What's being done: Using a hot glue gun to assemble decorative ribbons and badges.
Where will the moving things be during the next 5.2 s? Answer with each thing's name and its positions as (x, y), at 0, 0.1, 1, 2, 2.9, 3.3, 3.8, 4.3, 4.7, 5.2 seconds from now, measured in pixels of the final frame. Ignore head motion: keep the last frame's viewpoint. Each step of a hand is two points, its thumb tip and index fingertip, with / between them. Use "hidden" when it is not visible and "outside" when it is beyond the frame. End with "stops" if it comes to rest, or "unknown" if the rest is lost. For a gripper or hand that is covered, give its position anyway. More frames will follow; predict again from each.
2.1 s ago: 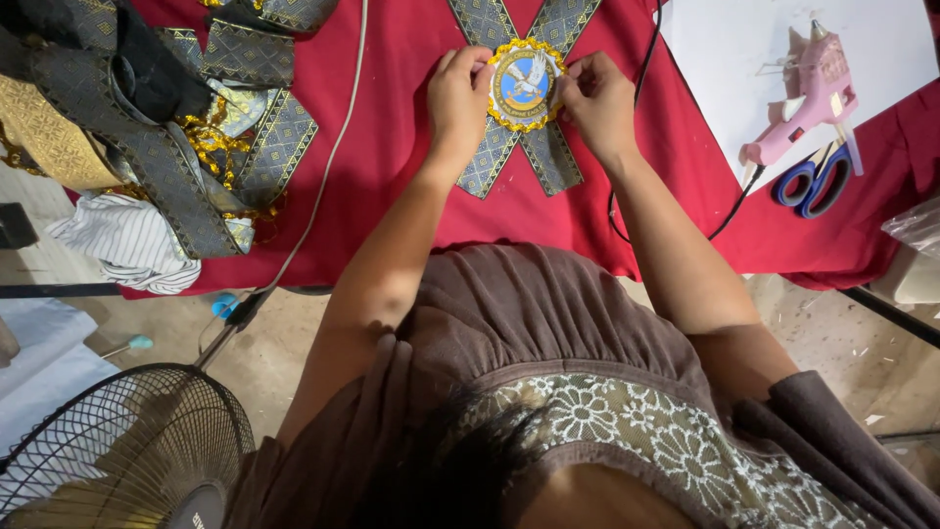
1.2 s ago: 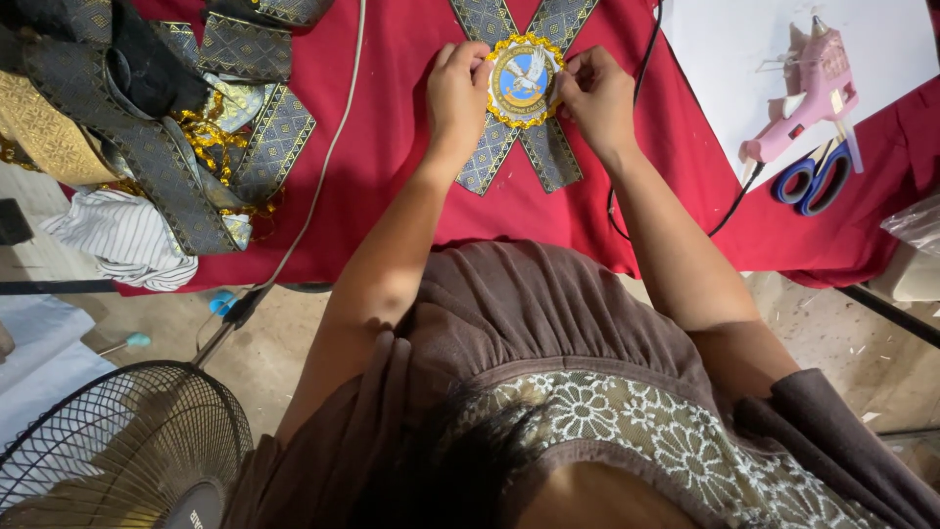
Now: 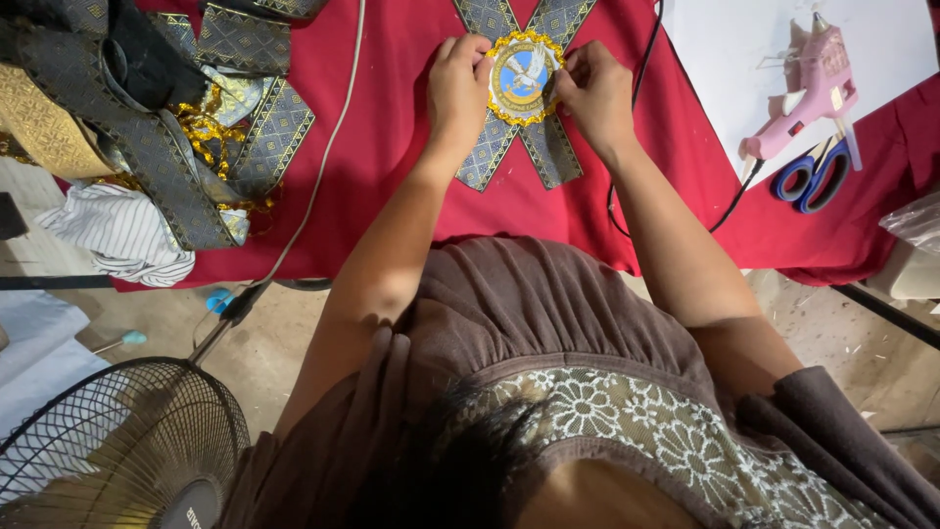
left hand: (489, 57)/(487, 45) (489, 57)/(486, 46) (489, 58)/(482, 46) (509, 113)/(503, 70) (492, 109)/(503, 75) (491, 99)/(502, 59) (512, 108)/(519, 54) (513, 105)/(517, 49) (513, 115)/(519, 59) (537, 119)/(534, 56)
right hand: (561, 69)/(570, 72) (560, 69)/(570, 72) (558, 73)/(571, 68) (527, 112)/(526, 65) (525, 109)/(519, 58) (562, 107)/(557, 61) (548, 109)/(550, 62) (546, 109)/(549, 60) (539, 120)/(539, 72) (541, 113)/(547, 61)

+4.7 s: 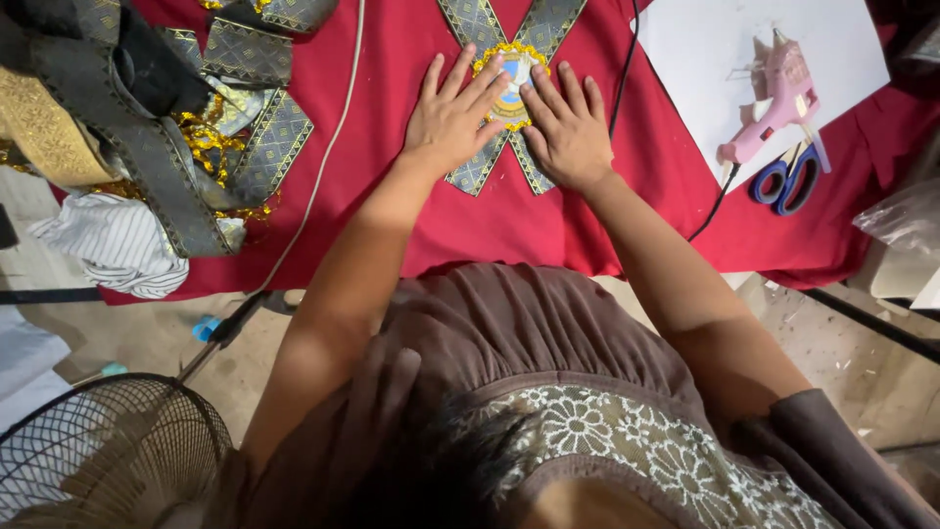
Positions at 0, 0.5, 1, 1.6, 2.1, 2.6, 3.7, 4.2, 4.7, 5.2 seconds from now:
gold-trimmed round badge on grey ribbon: (511, 85) (505, 86) (505, 84) (510, 91) (510, 88) (509, 96) (497, 69) (482, 51) stops
pink hot glue gun: (786, 96) (786, 96) (786, 96) (786, 96) (786, 96) (786, 96) (788, 70) (825, 39) (715, 14) (584, 14)
left hand: (503, 125)/(507, 72) (525, 128)/(521, 69) (518, 132)/(513, 74) (491, 92)/(470, 75) (488, 88)/(490, 87) (496, 98)/(497, 91) (522, 98)/(500, 66) (507, 79)/(499, 64) (478, 66)/(470, 27) (479, 69)/(472, 35)
right hand: (527, 129)/(526, 84) (530, 123)/(534, 73) (561, 131)/(573, 91) (550, 106)/(554, 94) (527, 95)/(525, 105) (530, 85)/(521, 94) (790, 94)/(795, 112) (789, 76)/(821, 57) (688, 54)/(695, 29) (569, 46)/(569, 44)

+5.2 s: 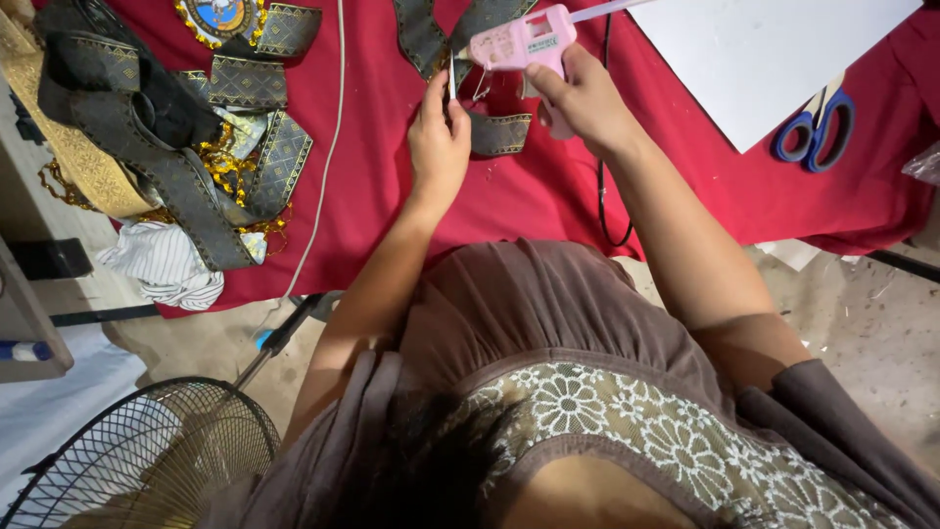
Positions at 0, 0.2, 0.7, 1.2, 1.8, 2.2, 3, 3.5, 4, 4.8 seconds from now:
gold-trimmed round badge on grey ribbon: (451, 79) (448, 79) (452, 81) (455, 89) (467, 96) stops
pink hot glue gun: (529, 44) (524, 43) (527, 62) (585, 41) (797, 37) (786, 47) (773, 52) stops
left hand: (452, 102)/(441, 71) (451, 102)/(441, 72) (455, 104)/(446, 74) (488, 114)/(469, 85) (489, 114)/(494, 77) (487, 115)/(492, 77) (488, 110)/(489, 76) (499, 112)/(487, 71) (468, 123)/(420, 84) (460, 115)/(463, 98)
right hand: (531, 70)/(533, 66) (527, 68)/(529, 63) (530, 86)/(529, 84) (585, 64)/(579, 75) (798, 46)/(775, 43) (796, 60)/(768, 62) (528, 63)/(519, 50) (519, 126)/(516, 86) (528, 124)/(528, 79) (765, 81)/(763, 98)

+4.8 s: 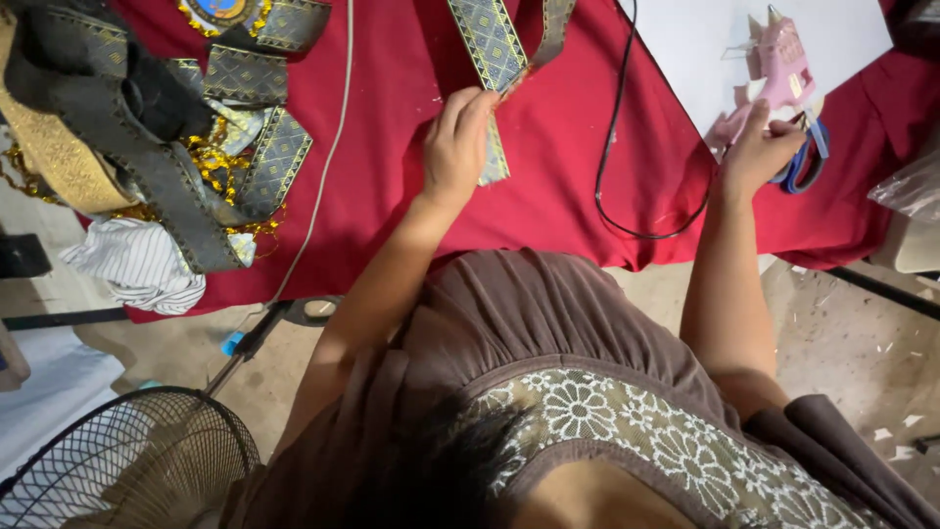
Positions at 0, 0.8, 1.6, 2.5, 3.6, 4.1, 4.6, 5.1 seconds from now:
gold-trimmed round badge on grey ribbon: (496, 97) (501, 98) (499, 101) (496, 96) (512, 127) (509, 115) (502, 123) (500, 127)
pink hot glue gun: (781, 76) (773, 21) (587, 44) (594, 38) (783, 71) stops
left hand: (484, 110)/(490, 93) (486, 114)/(490, 96) (492, 114)/(492, 101) (478, 103)/(479, 93) (490, 156)/(485, 141) (484, 151)/(501, 149) (463, 187)/(449, 188) (486, 148)/(486, 122)
right hand: (763, 100)/(759, 116) (759, 64)/(786, 52) (599, 63)/(598, 59) (602, 63)/(605, 47) (793, 92)/(790, 94) (549, 125)/(530, 129) (572, 167)/(561, 174) (515, 161)/(521, 112)

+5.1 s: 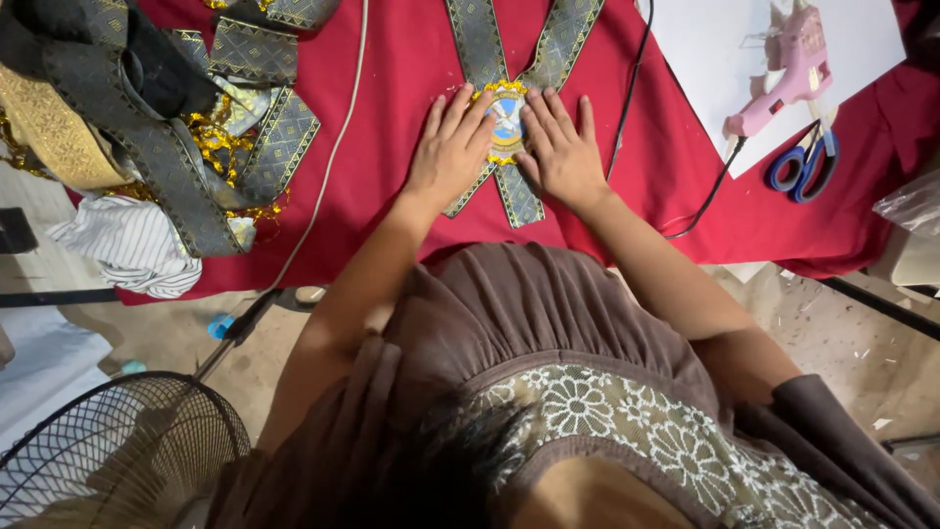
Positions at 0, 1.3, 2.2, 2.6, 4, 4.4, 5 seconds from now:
gold-trimmed round badge on grey ribbon: (504, 121) (509, 125) (506, 134) (503, 130) (500, 110) (509, 103) (500, 80)
pink hot glue gun: (796, 71) (796, 71) (796, 71) (796, 71) (759, 68) (658, 114) (715, 103)
left hand: (488, 142)/(489, 115) (490, 126)/(504, 97) (484, 134)/(504, 104) (482, 150)/(489, 119) (508, 150)/(504, 139) (512, 132)/(506, 115) (480, 100)/(458, 80)
right hand: (517, 157)/(526, 107) (555, 82)/(546, 42) (542, 158)/(535, 123) (545, 153)/(537, 117) (737, 102)/(737, 75) (652, 139)/(638, 122) (717, 122)/(696, 102)

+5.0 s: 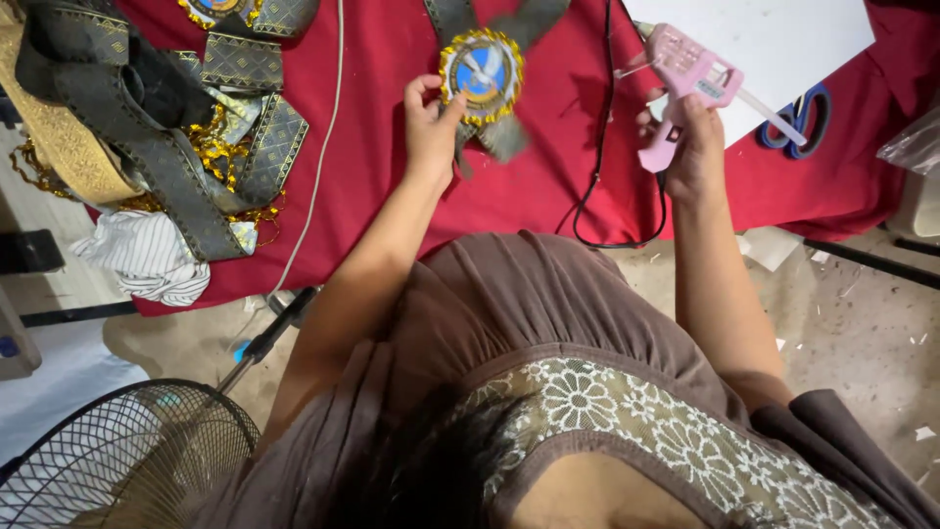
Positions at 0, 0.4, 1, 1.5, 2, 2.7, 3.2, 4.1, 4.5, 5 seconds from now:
gold-trimmed round badge on grey ribbon: (480, 75) (465, 65) (459, 53) (460, 52) (459, 51) (460, 52) (458, 55) (457, 61) stops
pink hot glue gun: (690, 76) (608, 75) (548, 61) (535, 64) (533, 64) (550, 54) (563, 45) (754, 59) stops
left hand: (462, 97)/(439, 79) (435, 76)/(451, 79) (424, 76)/(443, 85) (425, 75)/(443, 79) (427, 76)/(448, 74) (426, 77)/(451, 74) (426, 78)/(451, 71) (430, 93)/(440, 81) (440, 98)/(446, 85) (455, 104)/(442, 88)
right hand: (697, 97)/(676, 79) (614, 102)/(591, 83) (561, 83)/(548, 79) (548, 90)/(542, 81) (544, 91)/(546, 73) (556, 82)/(556, 77) (570, 75)/(566, 71) (725, 84)/(725, 74) (517, 61)/(475, 85) (483, 90)/(474, 94)

